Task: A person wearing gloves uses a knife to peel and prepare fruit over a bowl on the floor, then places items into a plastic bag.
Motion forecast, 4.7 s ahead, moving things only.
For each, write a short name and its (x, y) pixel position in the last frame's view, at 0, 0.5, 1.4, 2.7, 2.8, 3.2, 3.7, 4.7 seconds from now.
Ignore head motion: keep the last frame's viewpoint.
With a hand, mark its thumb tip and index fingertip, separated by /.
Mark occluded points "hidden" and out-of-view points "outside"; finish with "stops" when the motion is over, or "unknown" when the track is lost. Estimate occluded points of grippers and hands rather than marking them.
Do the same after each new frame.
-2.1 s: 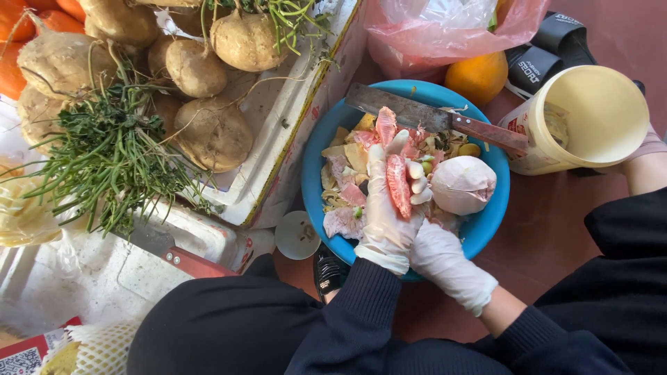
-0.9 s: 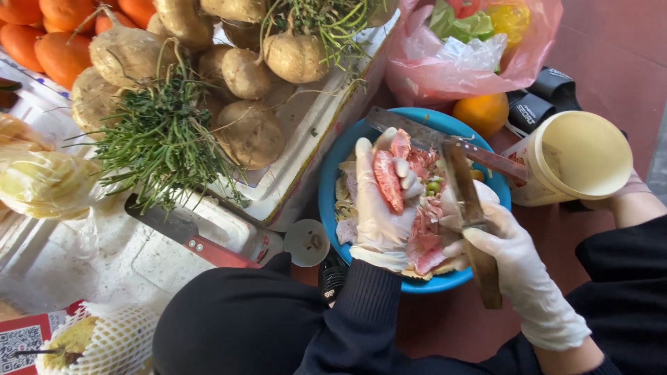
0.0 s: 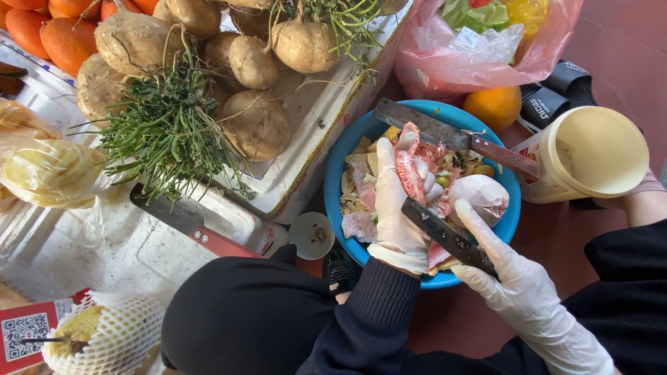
small knife with wooden handle: (469, 253) (467, 246) (503, 218) (482, 243) (482, 241) (482, 223) (528, 213) (497, 228)
pink pomelo segment: (410, 177) (419, 178) (453, 196) (446, 181) (448, 181) (458, 205) (465, 204) (457, 218)
left hand: (378, 144)/(409, 139) (388, 147)/(420, 141) (444, 145)/(470, 148) (419, 155)/(455, 150) (423, 153)/(454, 149) (444, 154)/(478, 158) (463, 159)/(482, 162) (467, 169)/(494, 161)
right hand: (455, 278)/(464, 211) (453, 271)/(463, 207) (496, 227)/(479, 180) (464, 262)/(476, 198) (460, 258)/(474, 192) (474, 244)/(471, 198) (529, 214)/(499, 178) (489, 250)/(484, 181)

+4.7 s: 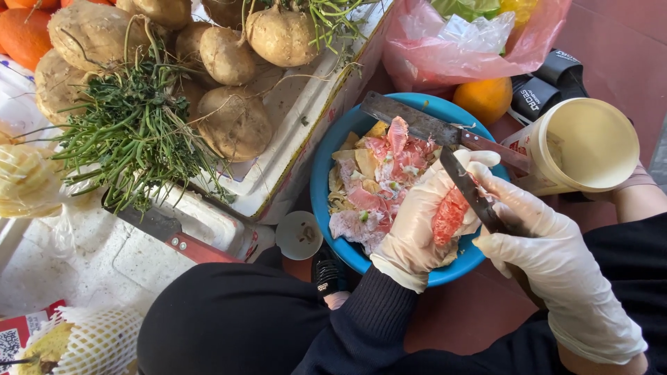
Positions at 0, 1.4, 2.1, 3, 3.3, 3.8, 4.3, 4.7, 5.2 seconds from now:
small knife with wooden handle: (492, 223) (502, 245) (526, 254) (495, 241) (522, 239) (501, 241) (527, 249) (416, 245) (416, 245)
pink pomelo segment: (450, 214) (460, 225) (464, 221) (463, 229) (469, 225) (459, 230) (455, 219) (423, 201) (417, 180)
left hand: (461, 162)/(489, 153) (485, 175)/(517, 181) (483, 179)/(516, 184) (486, 179)/(519, 184) (494, 184)/(524, 186) (498, 212)/(515, 193) (468, 180)/(504, 175) (419, 157)/(453, 159) (398, 143)/(420, 137)
right hand: (483, 246)/(478, 174) (494, 266)/(487, 196) (524, 247)/(491, 205) (488, 261)/(486, 208) (541, 240)/(498, 233) (476, 258)/(494, 203) (521, 200)/(521, 160) (455, 215)/(458, 206) (449, 197)/(459, 157)

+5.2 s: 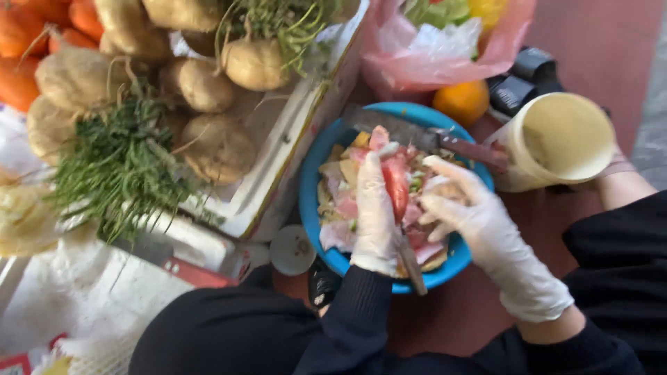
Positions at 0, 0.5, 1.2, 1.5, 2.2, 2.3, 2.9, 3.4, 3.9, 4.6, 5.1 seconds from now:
pink pomelo segment: (396, 187) (454, 193) outside outside outside outside outside outside outside outside hidden
left hand: (374, 156)/(395, 148) (415, 156)/(410, 134) (524, 188)/(526, 154) outside outside outside outside outside outside outside outside
right hand: (427, 201)/(434, 162) (457, 200)/(454, 170) outside outside outside outside outside outside outside outside outside

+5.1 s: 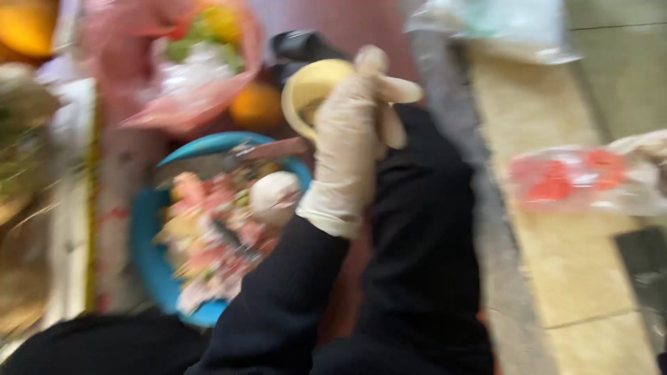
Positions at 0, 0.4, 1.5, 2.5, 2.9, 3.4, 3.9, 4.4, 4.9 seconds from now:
small knife with wooden handle: (242, 248) (242, 248) (242, 248) (255, 236) (271, 245) (277, 235) (266, 254) (267, 255) (264, 246)
pink pomelo segment with membrane: hidden hidden hidden (151, 235) (142, 237) (212, 224) (197, 214) (198, 218) (217, 214)
left hand: (365, 65)/(408, 95) (124, 229)/(134, 215) (121, 240)/(117, 228) (104, 234)/(115, 224) (99, 235)/(113, 218) (185, 220)/(196, 207) (168, 210)/(175, 186) (163, 207)/(183, 187) (188, 204)/(202, 186)
right hand: (519, 184)/(505, 163) (309, 228)/(298, 211) (303, 256)/(305, 246) (283, 255)/(261, 209) (289, 261)/(276, 238) (287, 259)/(275, 216) (275, 275)/(254, 218) (268, 273)/(250, 225) (266, 266)/(243, 217)

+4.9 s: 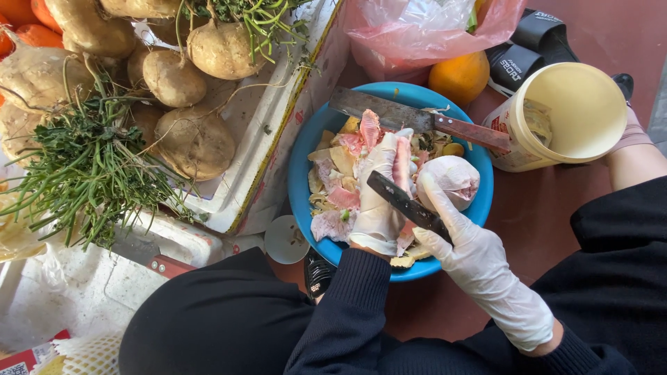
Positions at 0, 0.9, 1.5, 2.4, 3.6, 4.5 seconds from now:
small knife with wooden handle: (429, 221) (434, 193) (470, 165) (383, 232) stops
pink pomelo segment with membrane: (402, 167) (417, 195) (427, 183) (436, 200) (439, 190) (450, 175)
left hand: (388, 143)/(401, 133) (413, 147)/(431, 146) (422, 153)/(438, 147) (445, 156)/(445, 156) (437, 148)/(440, 146) (461, 165)/(455, 158)
right hand: (422, 239)/(430, 184) (421, 211)/(426, 163) (476, 156)/(458, 141) (413, 179)/(418, 167) (462, 180)/(452, 173) (461, 172)/(459, 176)

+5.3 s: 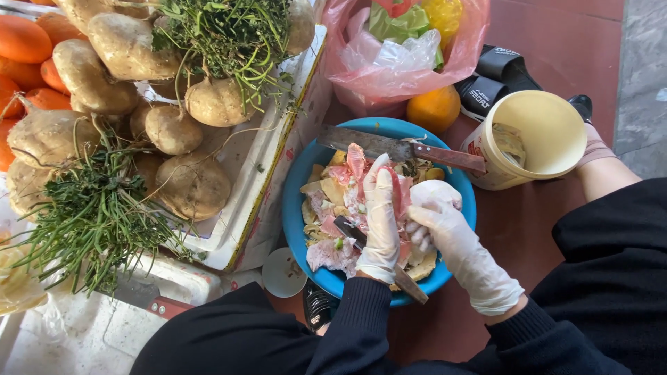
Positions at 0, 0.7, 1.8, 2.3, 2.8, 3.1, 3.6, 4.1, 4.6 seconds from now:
pink pomelo segment with membrane: (397, 194) (392, 198) (361, 195) (374, 193) (392, 177) (411, 186) (429, 192) (435, 199) (435, 188)
left hand: (389, 174)/(388, 159) (376, 173)/(389, 167) (338, 160)/(356, 152) (361, 168)/(357, 161) (387, 179)/(396, 161) (396, 168)/(400, 162) (413, 177)/(414, 172) (423, 182)/(425, 177) (452, 185)/(436, 163)
right hand: (416, 210)/(409, 217) (426, 203)/(426, 174) (443, 190)/(449, 173) (394, 209)/(394, 179) unknown

